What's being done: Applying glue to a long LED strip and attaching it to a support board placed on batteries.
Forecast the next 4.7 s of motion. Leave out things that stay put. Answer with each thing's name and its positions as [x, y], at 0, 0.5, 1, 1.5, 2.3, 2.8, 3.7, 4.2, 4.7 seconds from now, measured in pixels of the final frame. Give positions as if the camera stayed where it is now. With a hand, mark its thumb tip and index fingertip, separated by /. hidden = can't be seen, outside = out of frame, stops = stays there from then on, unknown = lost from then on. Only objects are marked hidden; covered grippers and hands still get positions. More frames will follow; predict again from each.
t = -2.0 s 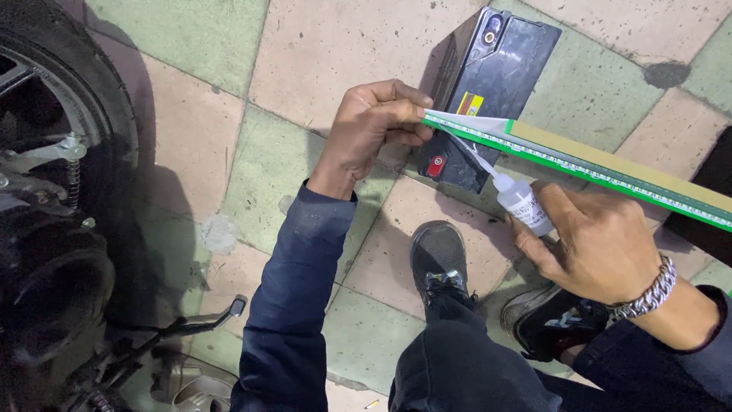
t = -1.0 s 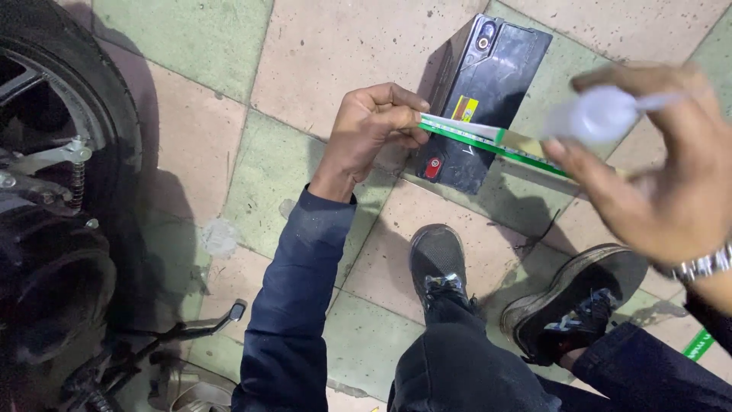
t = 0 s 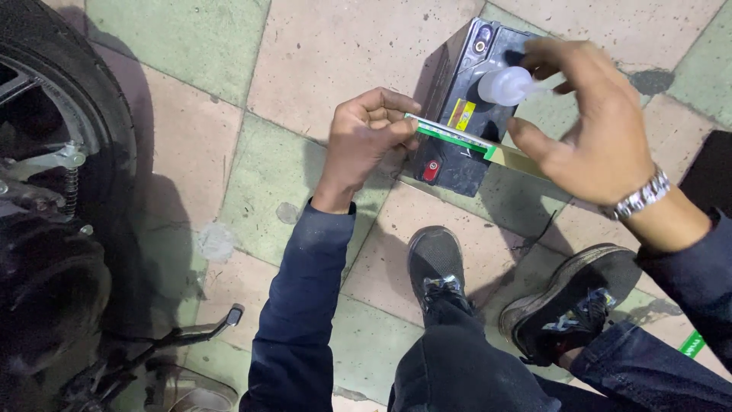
long green-edged board with LED strip: [532, 166] [569, 183] stops
left hand: [412, 127]/[414, 108] [408, 130]/[410, 110] [390, 127]/[399, 113] [411, 138]/[409, 131] stops
right hand: [523, 122]/[531, 45] [424, 218]/[430, 157] [411, 208]/[423, 151] [415, 202]/[425, 156] stops

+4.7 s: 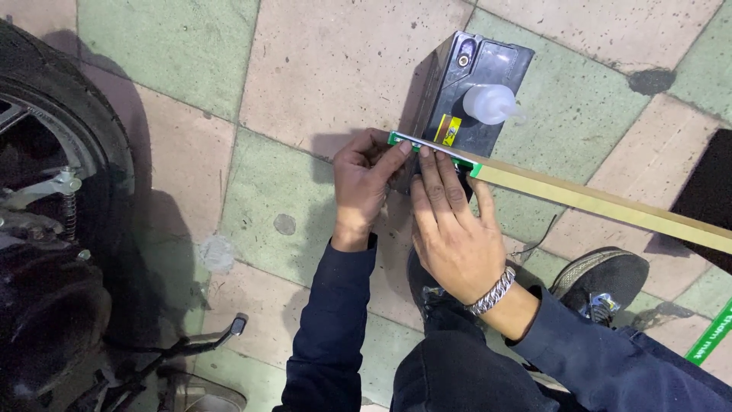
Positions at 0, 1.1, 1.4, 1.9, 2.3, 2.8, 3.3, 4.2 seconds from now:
long green-edged board with LED strip: [570, 195] [577, 198] [579, 198] [577, 196] [575, 200] [579, 204] [591, 200] [596, 293]
left hand: [402, 148]/[400, 144] [401, 142]/[400, 146] [398, 140]/[399, 147] [396, 137]/[395, 143] [396, 140]/[398, 131] [395, 146]/[402, 142] [401, 150]/[406, 140] [381, 272]/[387, 259]
right hand: [415, 214]/[417, 173] [429, 253]/[427, 239] [430, 253]/[427, 236] [420, 215]/[421, 171] [417, 212]/[420, 168] [420, 211]/[417, 168] [518, 185]/[540, 135] [439, 278]/[441, 273]

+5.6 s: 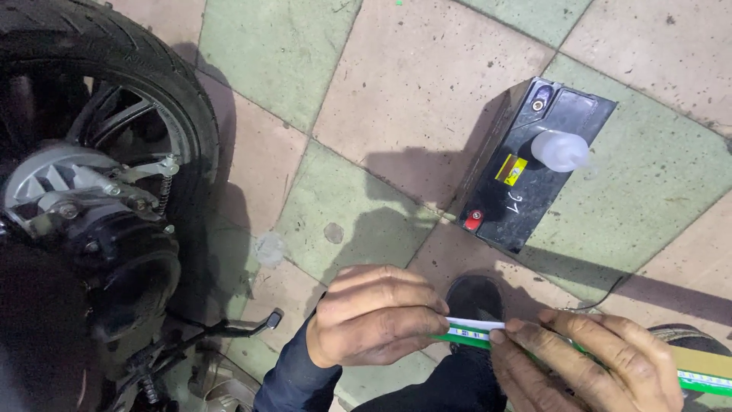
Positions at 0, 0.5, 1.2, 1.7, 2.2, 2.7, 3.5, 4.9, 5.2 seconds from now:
long green-edged board with LED strip: [589, 353] [591, 349] [592, 349] [596, 350] [593, 347] [594, 350] [631, 299] outside outside
left hand: [446, 329]/[441, 324] [448, 327]/[442, 320] [449, 331]/[443, 323] [450, 330]/[444, 322] [458, 331]/[451, 323] [458, 333]/[450, 326] [454, 275]/[447, 239] [441, 201]/[445, 191] [441, 188]/[450, 184]
right hand: [501, 331]/[496, 344] [497, 328]/[491, 342] [505, 328]/[498, 345] [505, 327]/[503, 345] [501, 322]/[495, 338] [500, 328]/[496, 345] [488, 265]/[493, 270] [570, 245]/[595, 211] [582, 243]/[598, 214]

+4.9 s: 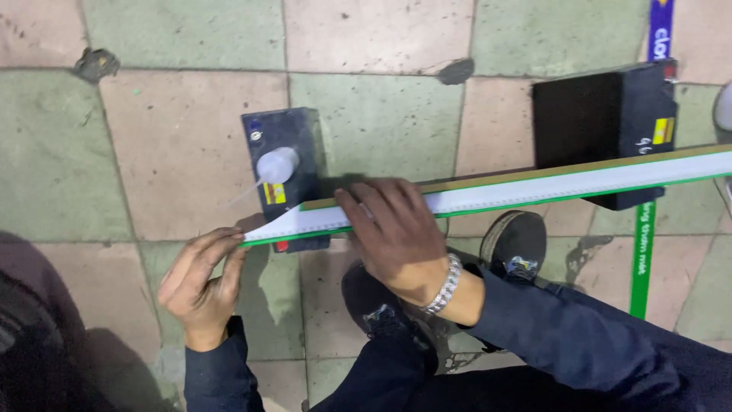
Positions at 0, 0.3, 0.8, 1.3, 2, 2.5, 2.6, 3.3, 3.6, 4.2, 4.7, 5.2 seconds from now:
small translucent glue bottle: [277, 165] [277, 165] [277, 165] [277, 165] [277, 165] [277, 165] [277, 165] [277, 165] [277, 165] [277, 165] [277, 165] [288, 180]
long green-edged board with LED strip: [498, 192] [525, 193] [542, 182] [551, 176] [531, 176] [511, 175] [508, 174] [495, 177] [491, 175] [501, 175] [477, 191] [439, 197]
left hand: [246, 244]/[235, 237] [241, 231]/[238, 227] [239, 222]/[237, 225] [235, 222]/[234, 220] [251, 211]/[252, 216] [367, 222]/[372, 211] [381, 212]/[384, 198] [376, 202]/[381, 199] [375, 200]/[380, 200] [372, 208]/[380, 197] [374, 216]/[378, 204] [369, 218]/[375, 200]
right hand: [348, 221]/[339, 188] [354, 215]/[342, 188] [355, 245]/[346, 229] [440, 214]/[440, 190] [458, 208]/[446, 193] [457, 202]/[447, 192] [457, 200]/[447, 191] [454, 197]/[446, 193] [444, 201]/[448, 192] [490, 220]/[475, 200] [523, 146]/[494, 115] [311, 195]/[269, 172]

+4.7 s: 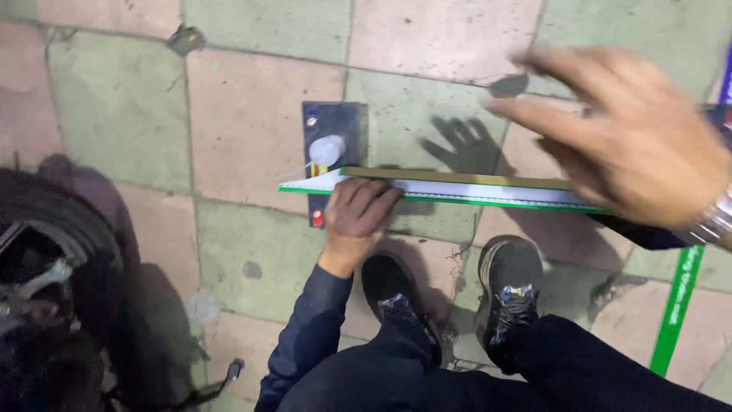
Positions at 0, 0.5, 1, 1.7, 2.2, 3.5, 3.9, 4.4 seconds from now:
small translucent glue bottle: [327, 150] [314, 148] [528, 225] [512, 222] [510, 218] [505, 215] [502, 214] [510, 217]
long green-edged board with LED strip: [492, 190] [454, 189] [462, 180] [451, 181] stops
right hand: [539, 149]/[513, 113] [339, 168]/[306, 140] [533, 249]/[524, 217] [520, 248]/[516, 236] [522, 244]/[522, 234] [526, 246]/[525, 237] [526, 246]/[522, 236] [538, 255]/[528, 238]

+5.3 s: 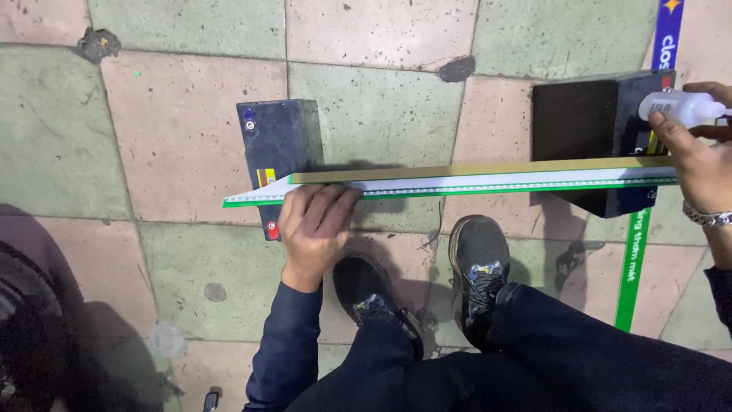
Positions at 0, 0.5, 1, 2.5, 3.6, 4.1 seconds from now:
long green-edged board with LED strip: [480, 179] [493, 182] [497, 182] stops
left hand: [350, 200]/[355, 188] [349, 201]/[353, 190] [348, 194]/[350, 197] [340, 193]/[342, 197] stops
right hand: [652, 117]/[685, 88] [710, 208]/[703, 205] [454, 251]/[444, 248] [385, 213]/[373, 195] [362, 207]/[355, 192] [357, 196]/[358, 192]

